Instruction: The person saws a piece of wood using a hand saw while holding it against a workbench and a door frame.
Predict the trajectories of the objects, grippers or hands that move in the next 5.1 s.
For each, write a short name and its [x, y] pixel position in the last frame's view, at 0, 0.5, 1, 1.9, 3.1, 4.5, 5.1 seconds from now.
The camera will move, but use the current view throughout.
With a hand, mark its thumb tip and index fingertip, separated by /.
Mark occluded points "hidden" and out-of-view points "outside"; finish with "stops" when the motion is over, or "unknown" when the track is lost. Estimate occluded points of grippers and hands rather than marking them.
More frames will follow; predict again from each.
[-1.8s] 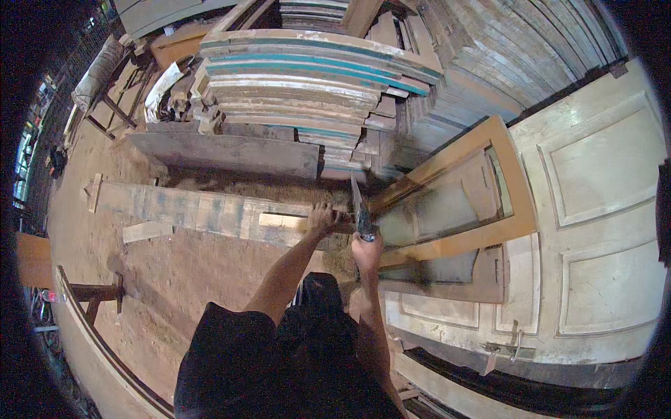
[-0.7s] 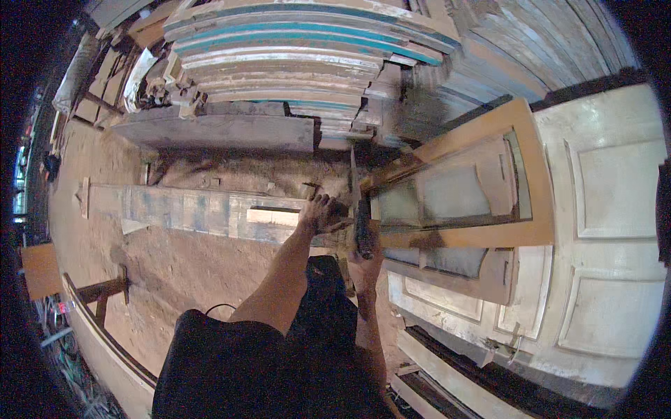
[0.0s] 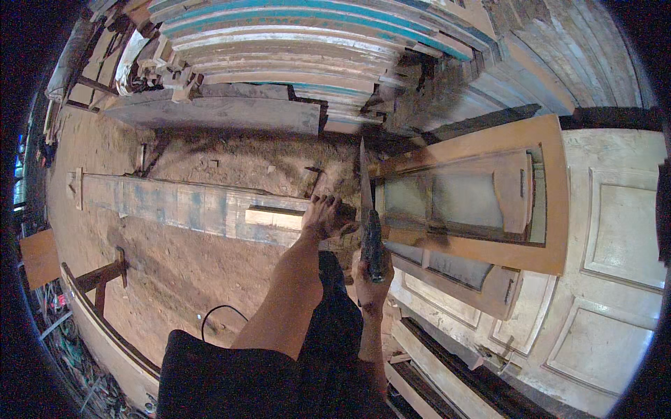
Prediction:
hand saw with dark handle: [369, 215] [370, 215] [370, 214] [374, 253] [371, 268] [360, 240] [366, 256]
left hand: [349, 227]/[336, 198] [353, 231]/[339, 201] [348, 226]/[338, 199] [346, 227]/[342, 208] [348, 232]/[340, 204] [333, 219]/[331, 202] [333, 228]/[332, 202]
right hand: [360, 257]/[372, 246] [362, 258]/[372, 249] [360, 259]/[371, 244] [370, 315]/[381, 291] [357, 330]/[380, 302] [345, 287]/[361, 265] [353, 313]/[374, 286]

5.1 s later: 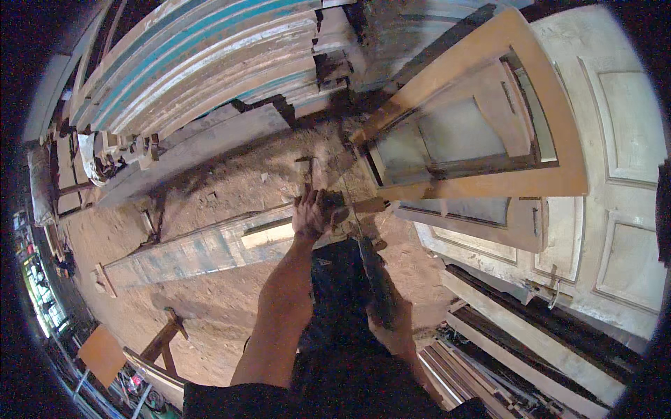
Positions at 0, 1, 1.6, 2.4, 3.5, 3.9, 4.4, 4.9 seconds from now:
hand saw with dark handle: [363, 241] [371, 250] [373, 254] [358, 214] [369, 247] [356, 216] [363, 229] [359, 228]
right hand: [369, 303]/[382, 269] [379, 316]/[390, 285] [385, 315]/[393, 289] [368, 269]/[369, 245] [376, 311]/[387, 280] [360, 272]/[370, 247] [365, 279]/[376, 253] [359, 283]/[372, 256]

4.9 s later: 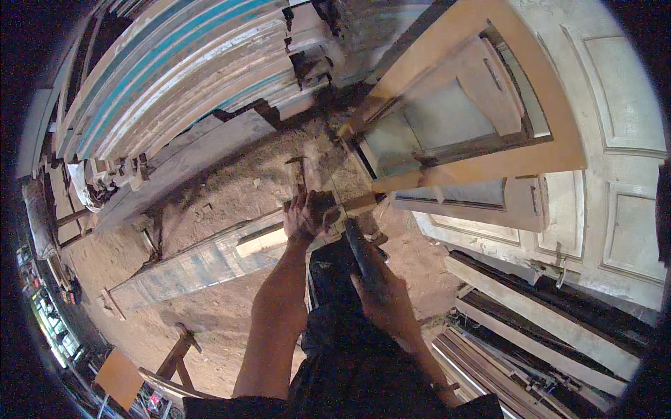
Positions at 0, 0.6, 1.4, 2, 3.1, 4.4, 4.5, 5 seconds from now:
hand saw with dark handle: [350, 226] [357, 242] [350, 216] [358, 230] [358, 238] [358, 243] [354, 218] [356, 218]
left hand: [326, 215]/[312, 192] [327, 215]/[312, 191] [330, 217]/[315, 193] [331, 216]/[316, 191] [328, 215]/[314, 190] [314, 208]/[306, 189] [320, 209]/[312, 191] [321, 208]/[320, 193]
right hand: [356, 283]/[367, 254] [367, 310]/[377, 278] [357, 272]/[363, 245] [372, 292]/[377, 260] [373, 306]/[385, 271] [355, 316]/[377, 271] [343, 271]/[364, 231] [360, 277]/[375, 230]

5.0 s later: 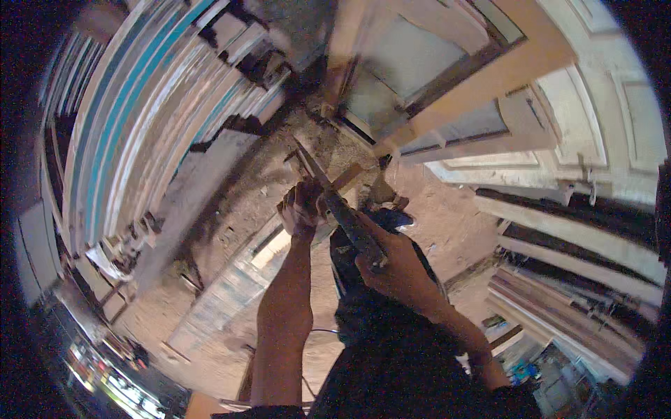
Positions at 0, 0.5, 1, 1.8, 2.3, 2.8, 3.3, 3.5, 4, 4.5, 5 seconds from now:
hand saw with dark handle: [334, 203] [331, 201] [332, 183] [374, 228] [373, 234] [362, 230] [367, 233] [364, 227] [366, 231] [373, 235] [371, 232]
left hand: [316, 198]/[309, 184] [327, 205]/[304, 189] [333, 202]/[305, 182] [337, 202]/[309, 184] [335, 204]/[308, 186] stops
right hand: [360, 260]/[357, 208] [366, 262]/[363, 223] [362, 239]/[358, 214] [417, 295]/[417, 266] [398, 278]/[394, 248] [394, 283]/[393, 249] [390, 283]/[388, 249] [387, 278]/[386, 243] [392, 286]/[391, 252] [396, 284]/[394, 252] [411, 297]/[411, 266]

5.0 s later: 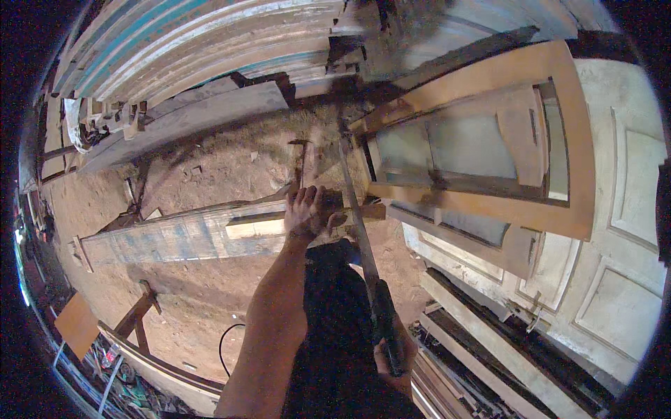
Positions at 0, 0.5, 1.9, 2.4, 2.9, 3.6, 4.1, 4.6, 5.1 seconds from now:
hand saw with dark handle: [370, 269] [373, 271] [362, 225] [361, 220] [363, 212] [375, 286] [372, 282] [364, 281] [368, 276]
left hand: [333, 216]/[320, 186] [332, 215]/[322, 185] [326, 215]/[318, 189] [328, 213]/[320, 191] [326, 213]/[321, 186] [334, 213]/[321, 186] [332, 215]/[321, 191] [327, 211]/[313, 187] [318, 203]/[313, 188]
right hand: [376, 341]/[387, 315] [373, 347]/[387, 313] [357, 289]/[370, 259] [362, 288]/[376, 267] [359, 283]/[370, 259] [367, 345]/[382, 313] [366, 355]/[384, 323] [362, 356]/[381, 317] [354, 351]/[381, 311]

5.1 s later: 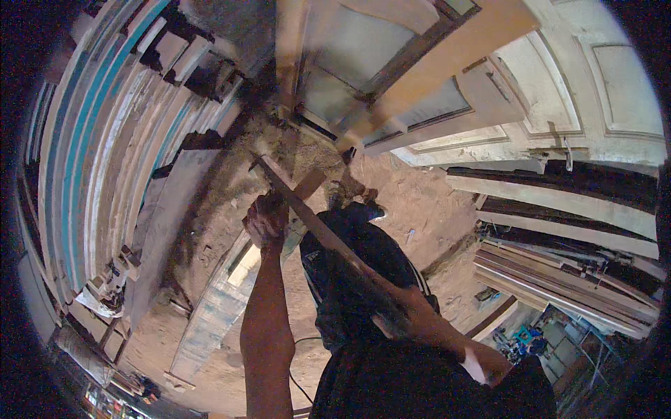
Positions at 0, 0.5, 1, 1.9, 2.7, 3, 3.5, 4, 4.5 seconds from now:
hand saw with dark handle: [333, 244] [327, 242] [323, 236] [341, 238] [300, 199] [351, 248] [354, 248] [343, 246] [347, 245]
left hand: [282, 208]/[269, 200] [282, 210]/[266, 199] [281, 207]/[265, 195] [293, 200]/[272, 185] [296, 195]/[269, 184] [290, 192]/[280, 191] [294, 191]/[273, 185] stops
right hand: [375, 318]/[369, 267] [363, 308]/[357, 258] [358, 301]/[353, 253] [384, 287]/[374, 257] [344, 248]/[332, 221] [401, 300]/[390, 269] [399, 295]/[389, 265] [397, 302]/[382, 269] [402, 302]/[391, 271]

